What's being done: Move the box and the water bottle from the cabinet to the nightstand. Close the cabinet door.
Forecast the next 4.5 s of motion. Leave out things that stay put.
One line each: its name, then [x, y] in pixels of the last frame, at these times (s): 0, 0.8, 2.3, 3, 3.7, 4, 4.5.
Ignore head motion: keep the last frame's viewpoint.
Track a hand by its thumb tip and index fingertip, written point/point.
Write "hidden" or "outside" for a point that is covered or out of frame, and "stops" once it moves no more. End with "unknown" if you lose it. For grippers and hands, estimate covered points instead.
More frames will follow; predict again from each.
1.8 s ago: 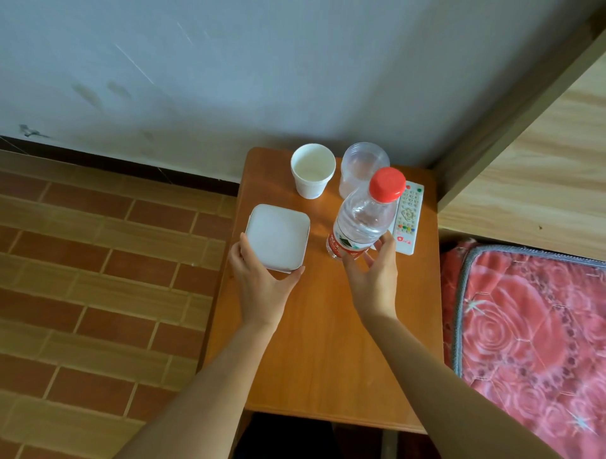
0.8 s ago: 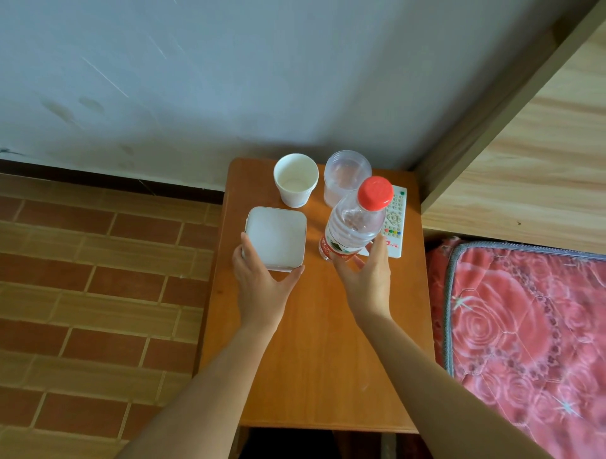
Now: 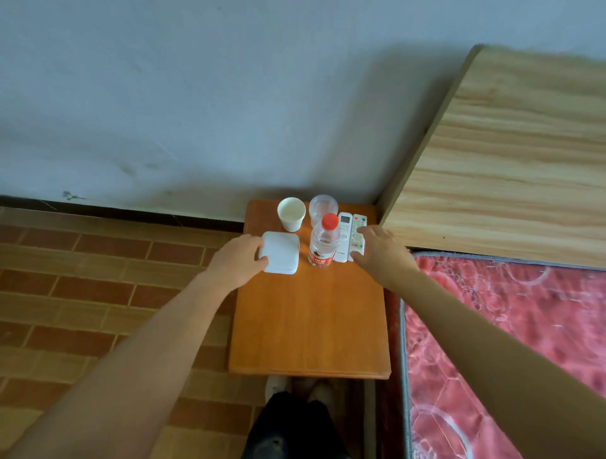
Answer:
left hand: [268, 253]/[265, 242] [139, 251]/[110, 194] unknown
right hand: [352, 249]/[359, 225] [282, 211]/[279, 154] unknown

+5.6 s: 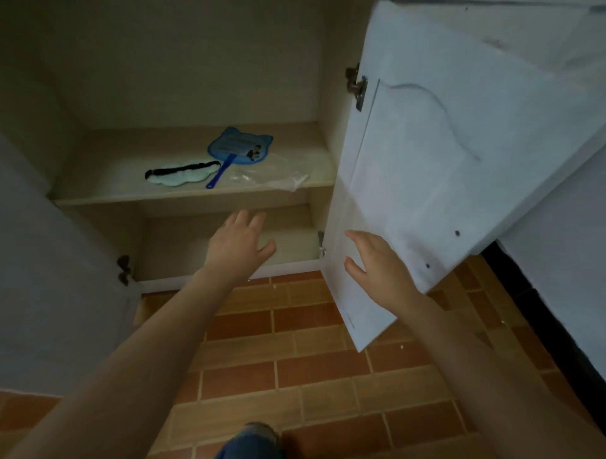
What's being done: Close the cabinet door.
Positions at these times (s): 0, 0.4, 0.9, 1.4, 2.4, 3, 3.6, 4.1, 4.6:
plain white cabinet door: [426, 170] [426, 170] [384, 178] [377, 172] [345, 203] [320, 215] [286, 206] [272, 203] [255, 197]
left hand: [275, 237]/[264, 208] [287, 282]/[276, 261] [355, 279]/[345, 251] [406, 277]/[411, 241] [372, 293]/[357, 243] [300, 278]/[277, 241] [229, 239]/[206, 209] [209, 214]/[186, 183] [202, 190]/[183, 161]
right hand: [344, 254]/[345, 228] [336, 305]/[337, 283] [397, 330]/[398, 314] [411, 321]/[422, 294] [377, 332]/[357, 306] [325, 307]/[313, 282] [282, 271]/[265, 246] [267, 248]/[250, 223] [259, 233]/[242, 207]

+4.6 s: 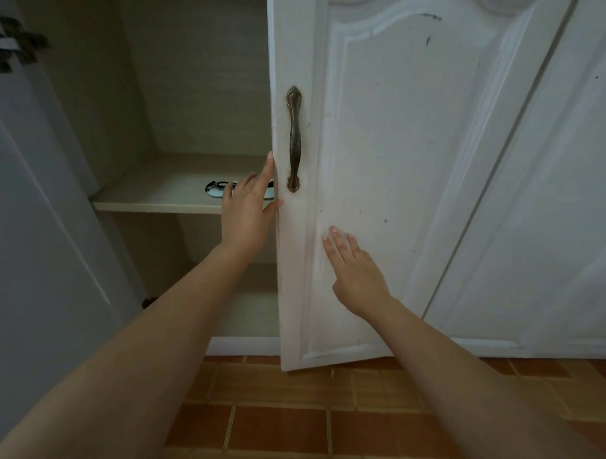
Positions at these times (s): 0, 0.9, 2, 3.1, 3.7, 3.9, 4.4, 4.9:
white cabinet door with sticker: [47, 237] [47, 237] outside [55, 228] [132, 193] [139, 187] [152, 174] [152, 158]
left hand: [280, 196]/[265, 149] [242, 248]/[232, 205] outside outside [154, 225]/[186, 182] [190, 218]/[206, 171] [218, 204]/[200, 143] [232, 194]/[222, 137]
right hand: [345, 274]/[327, 231] [312, 281]/[318, 241] outside [40, 429]/[70, 339] [215, 311]/[225, 250] [241, 302]/[227, 245] [281, 278]/[254, 234] [285, 252]/[267, 206]

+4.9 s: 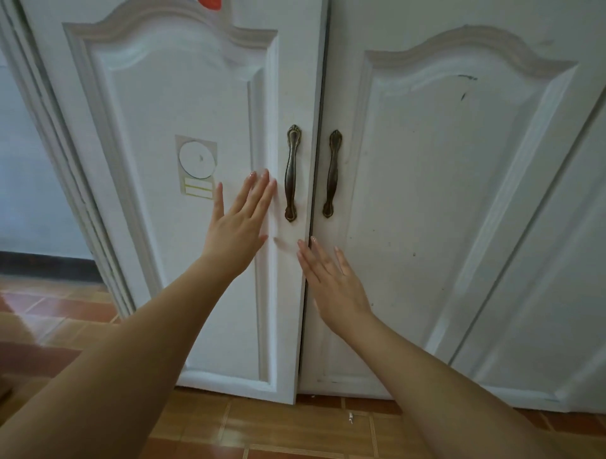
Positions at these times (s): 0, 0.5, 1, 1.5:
left hand: [268, 232]/[267, 178] [300, 236]/[270, 176] [299, 234]/[269, 174] [292, 235]/[273, 174]
right hand: [318, 291]/[304, 246] [356, 284]/[345, 241] [354, 288]/[345, 244] [350, 275]/[346, 236]

